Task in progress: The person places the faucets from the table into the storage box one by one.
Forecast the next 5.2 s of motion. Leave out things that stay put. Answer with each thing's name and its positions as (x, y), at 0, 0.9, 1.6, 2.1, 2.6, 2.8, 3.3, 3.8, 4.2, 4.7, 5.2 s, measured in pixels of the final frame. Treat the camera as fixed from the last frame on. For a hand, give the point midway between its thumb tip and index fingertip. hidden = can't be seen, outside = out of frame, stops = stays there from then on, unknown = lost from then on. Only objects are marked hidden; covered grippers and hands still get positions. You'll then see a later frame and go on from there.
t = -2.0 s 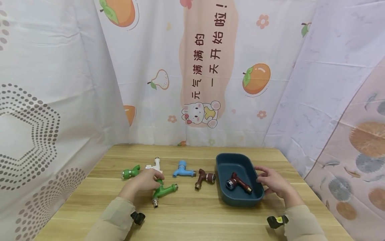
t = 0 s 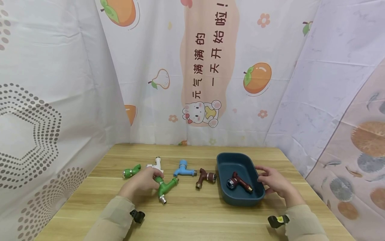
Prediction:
green faucet with long body: (165, 187) (166, 179) (165, 173) (165, 162) (164, 161) (166, 161) (167, 162) (172, 159) (178, 159) (188, 158) (196, 156)
left hand: (157, 185) (160, 178) (159, 171) (156, 162) (155, 160) (156, 161) (158, 161) (163, 158) (170, 158) (179, 157) (187, 155)

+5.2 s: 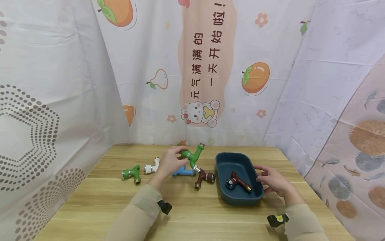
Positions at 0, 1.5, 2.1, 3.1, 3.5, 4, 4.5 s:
green faucet with long body: (194, 157) (221, 159) (231, 164) (238, 172) stops
left hand: (186, 156) (215, 158) (226, 163) (226, 162) (220, 160) (213, 157) (208, 156)

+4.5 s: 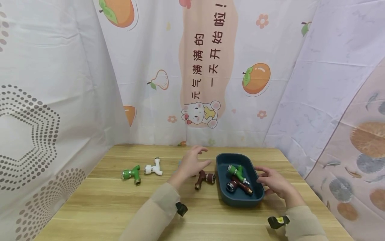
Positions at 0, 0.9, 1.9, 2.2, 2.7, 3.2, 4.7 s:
left hand: (209, 156) (192, 155) (171, 149) (164, 148) (151, 148) (138, 152) (126, 173)

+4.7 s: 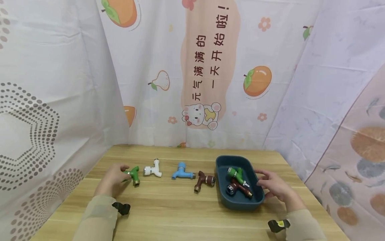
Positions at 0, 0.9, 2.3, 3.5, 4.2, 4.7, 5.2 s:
green faucet with short body: (132, 174) (134, 174) (139, 166) (159, 156) (174, 155) (184, 153) (192, 152)
left hand: (125, 174) (124, 175) (132, 169) (151, 156) (167, 155) (176, 154) (185, 154)

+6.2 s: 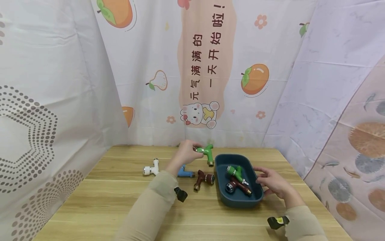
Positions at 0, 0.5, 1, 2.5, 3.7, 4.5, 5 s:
green faucet with short body: (206, 151) (216, 155) (227, 162) (245, 185) stops
left hand: (202, 153) (213, 156) (222, 162) (242, 181) (233, 170) (218, 160) (207, 155)

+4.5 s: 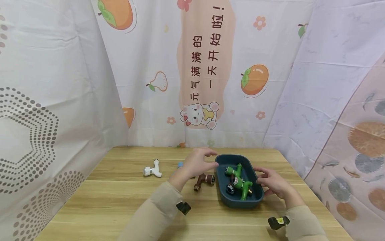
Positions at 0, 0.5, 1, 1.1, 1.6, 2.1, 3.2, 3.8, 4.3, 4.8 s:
left hand: (218, 160) (207, 156) (196, 152) (194, 151) (184, 149) (173, 146) (156, 152) (153, 156) (152, 160) (151, 163)

